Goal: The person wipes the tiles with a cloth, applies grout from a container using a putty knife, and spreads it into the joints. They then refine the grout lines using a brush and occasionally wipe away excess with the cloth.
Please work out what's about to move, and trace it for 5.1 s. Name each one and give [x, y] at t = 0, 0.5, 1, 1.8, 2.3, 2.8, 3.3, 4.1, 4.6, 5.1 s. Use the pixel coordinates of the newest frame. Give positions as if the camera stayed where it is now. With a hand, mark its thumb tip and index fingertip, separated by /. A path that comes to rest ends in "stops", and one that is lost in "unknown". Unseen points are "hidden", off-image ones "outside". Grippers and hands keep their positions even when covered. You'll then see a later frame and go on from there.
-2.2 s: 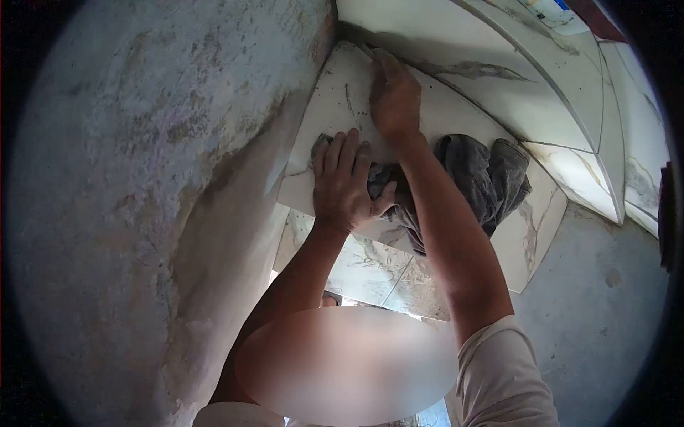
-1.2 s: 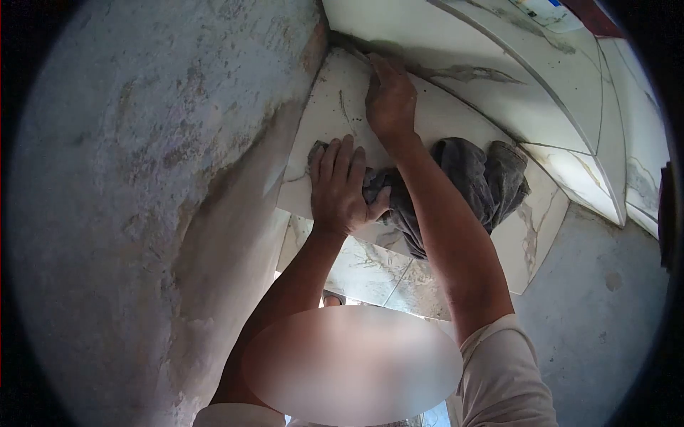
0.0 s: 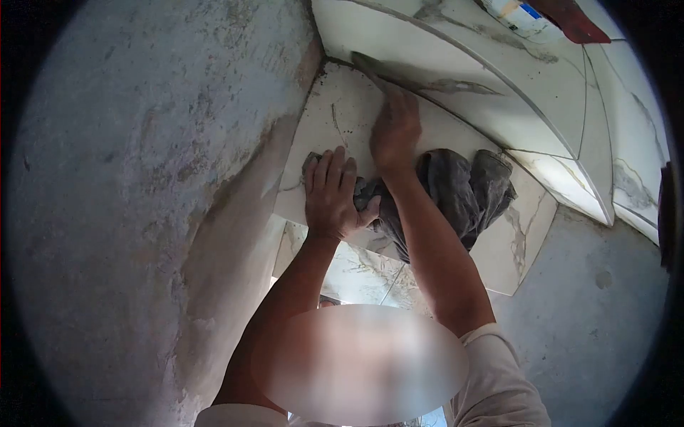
dark gray cloth: [438, 201] [438, 201] [438, 201] [438, 201] [453, 223] [343, 160] [327, 124] [369, 179] [381, 151] [387, 182]
metal putty knife: [374, 73] [502, 117] [490, 102] [538, 230] [542, 242] [518, 240] stops
left hand: [377, 193]/[353, 159] [376, 193]/[354, 159] [381, 194]/[358, 162] [403, 216]/[371, 195] [476, 234]/[463, 215] [320, 132]/[297, 129] [358, 57]/[340, 63] [447, 130]/[421, 128] [361, 75]/[331, 74] [406, 112]/[385, 96]
right hand: [388, 106]/[388, 84] [510, 149]/[512, 135] [512, 146]/[516, 131] [536, 244]/[544, 236] [543, 257]/[548, 244] [550, 248]/[557, 235] [576, 119]/[588, 82] [570, 117]/[586, 78] stops

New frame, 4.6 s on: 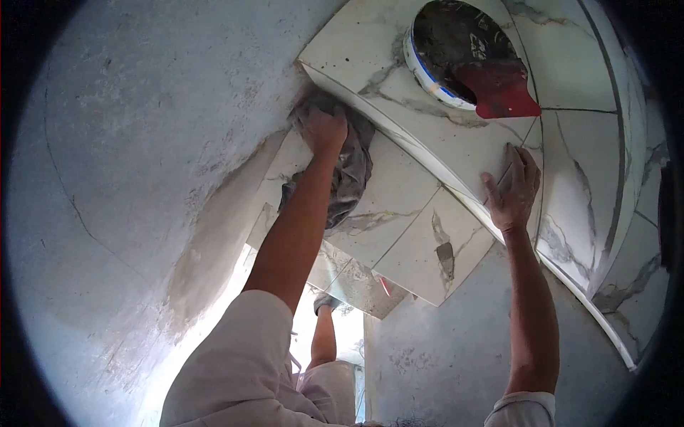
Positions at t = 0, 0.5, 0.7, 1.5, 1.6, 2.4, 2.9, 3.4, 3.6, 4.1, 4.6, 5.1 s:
dark gray cloth: [344, 165] [342, 189] [341, 182] [342, 167] [348, 180] [342, 194] [356, 175] [344, 165] [363, 185] [330, 166] [294, 208] [342, 188]
left hand: [339, 109]/[319, 102] [364, 142]/[355, 127] [335, 135]/[319, 127] [341, 113]/[332, 95] [353, 130]/[346, 112] [378, 152]/[371, 138] [361, 126]/[352, 111] [334, 105]/[321, 88] [376, 138]/[365, 120] [329, 103]/[324, 88] [287, 181]/[279, 162] [392, 147]/[382, 138]

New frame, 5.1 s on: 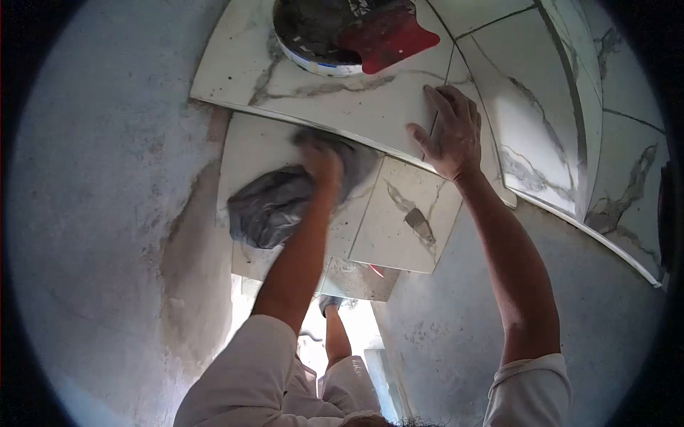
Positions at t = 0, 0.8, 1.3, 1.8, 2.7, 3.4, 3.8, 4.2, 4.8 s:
dark gray cloth: [291, 192] [387, 218] [379, 217] [377, 219] [384, 221] [396, 206] [398, 226] [385, 217] [383, 220]
left hand: [319, 136]/[309, 131] [414, 173]/[411, 157] [399, 163]/[398, 156] [394, 161]/[394, 157] [425, 177]/[419, 170] [401, 174]/[380, 159] [422, 184]/[411, 170] [413, 172]/[412, 158] [418, 170]/[417, 165]

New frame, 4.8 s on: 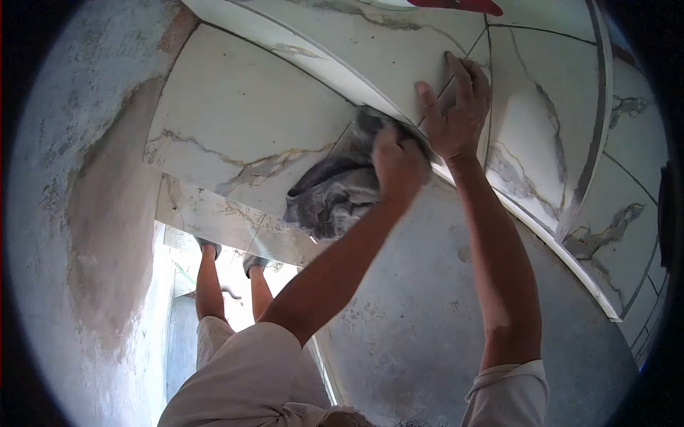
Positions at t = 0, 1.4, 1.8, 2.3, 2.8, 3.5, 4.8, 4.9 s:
dark gray cloth: [347, 184] [206, 141] [218, 111] [361, 187] [305, 315] [369, 173] [199, 133] [202, 131]
metal putty knife: hidden [376, 199] [335, 267] [308, 323] [291, 368] [294, 361] [458, 151] [457, 122]
left hand: [404, 137]/[402, 131] [200, 139]/[188, 109] [275, 105]/[267, 77] [390, 226]/[402, 220] [299, 302]/[303, 288] [419, 197]/[425, 186] [194, 145]/[193, 111] [210, 161]/[207, 114]
right hand: [419, 84]/[450, 54] [377, 212]/[398, 210] [336, 280]/[338, 283] [308, 331]/[313, 330] [291, 376]/[297, 377] [295, 366]/[297, 367] [466, 172]/[459, 162] [466, 141]/[458, 137]

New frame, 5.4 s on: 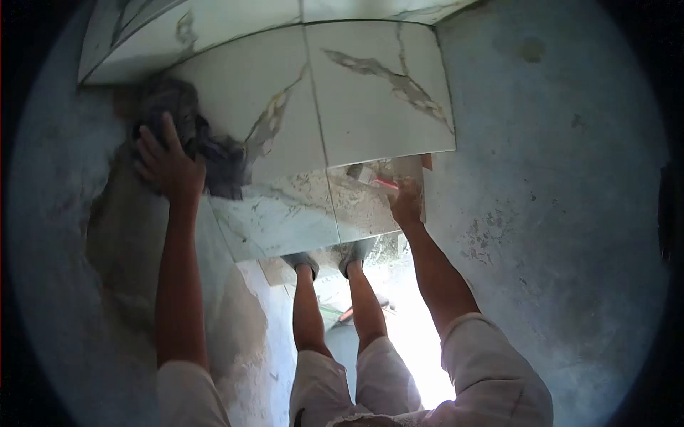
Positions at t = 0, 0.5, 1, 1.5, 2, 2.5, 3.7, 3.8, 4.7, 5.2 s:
red-handled paintbrush: [372, 178] [369, 181] [337, 103] [436, 37] [434, 70] [457, 193] [456, 74] [447, 38] [452, 92] [400, 204]
left hand: [189, 149]/[170, 112] [288, 121]/[268, 95] [288, 121]/[265, 94] [287, 121]/[267, 92] [293, 118]/[269, 93] [291, 121]/[270, 93] [291, 120]/[268, 93] [292, 120]/[269, 93] [287, 119]/[266, 93] [282, 122]/[265, 95]
right hand: [389, 187]/[394, 178] [385, 190]/[393, 179] [364, 137]/[356, 141] [447, 52]/[439, 49] [426, 67]/[426, 68] [446, 203]/[448, 200] [463, 118]/[470, 82] [452, 69]/[457, 40] [461, 127]/[464, 113] [415, 231]/[413, 218]

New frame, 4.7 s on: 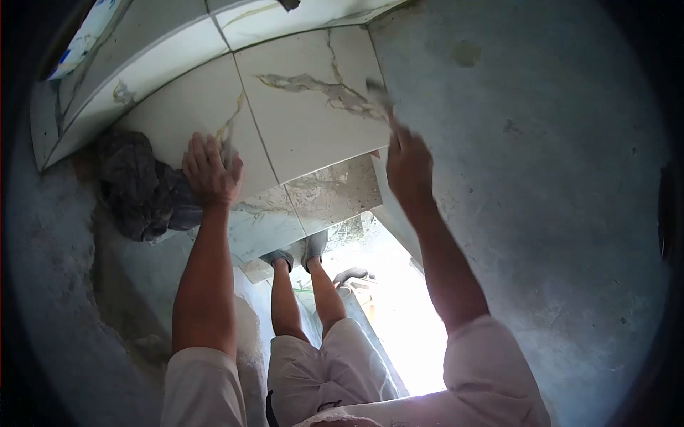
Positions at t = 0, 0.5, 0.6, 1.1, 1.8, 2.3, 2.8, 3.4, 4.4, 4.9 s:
dark gray cloth: [141, 190] [141, 190] [141, 190] [190, 197] [257, 352] [281, 367] [281, 370] [285, 362] stops
red-handled paintbrush: [383, 104] [348, 209] [328, 201] [326, 186] [95, 168] [91, 188] [122, 216] [159, 252] [179, 268] [180, 273]
left hand: [235, 151]/[210, 133] [230, 153]/[210, 134] [226, 157]/[202, 142] [209, 196]/[180, 175] [273, 377]/[255, 374] [294, 394]/[277, 390] [294, 399]/[277, 395] [292, 388]/[289, 386] [301, 393]/[285, 388] [302, 394]/[285, 390]
right hand: [394, 136]/[397, 121] [364, 230]/[361, 219] [347, 230]/[345, 215] [350, 229]/[350, 207] [107, 178]/[100, 162] [106, 195]/[104, 187] [145, 219]/[138, 215] [174, 246]/[170, 239] [189, 275]/[176, 268] [182, 265]/[172, 254]

